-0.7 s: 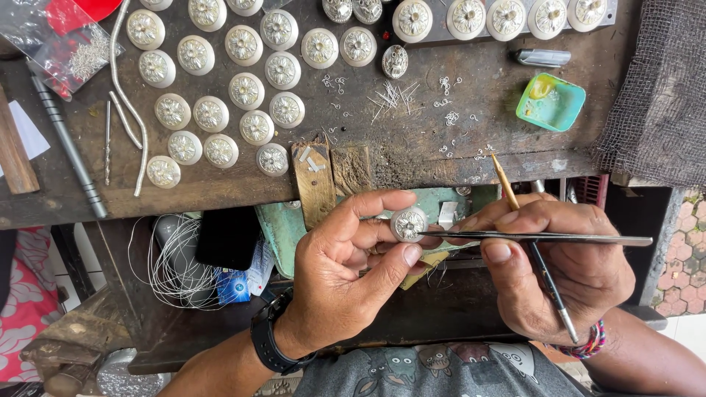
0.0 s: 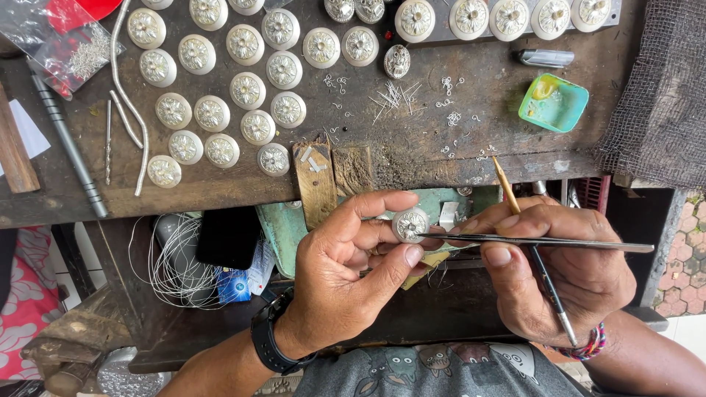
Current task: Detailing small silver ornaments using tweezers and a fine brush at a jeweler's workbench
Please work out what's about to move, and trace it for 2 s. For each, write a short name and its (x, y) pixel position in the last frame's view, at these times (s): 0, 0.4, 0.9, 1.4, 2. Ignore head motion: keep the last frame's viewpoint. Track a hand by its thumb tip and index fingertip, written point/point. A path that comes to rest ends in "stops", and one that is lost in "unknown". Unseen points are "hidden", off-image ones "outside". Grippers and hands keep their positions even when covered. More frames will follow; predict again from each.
long metal tweezers: (535, 241) (537, 242) (533, 243) (521, 223) (518, 219)
right hand: (497, 240)/(519, 228) (499, 241)/(521, 232) (495, 243)/(514, 234) (497, 233)/(507, 219) (495, 230)/(504, 216)

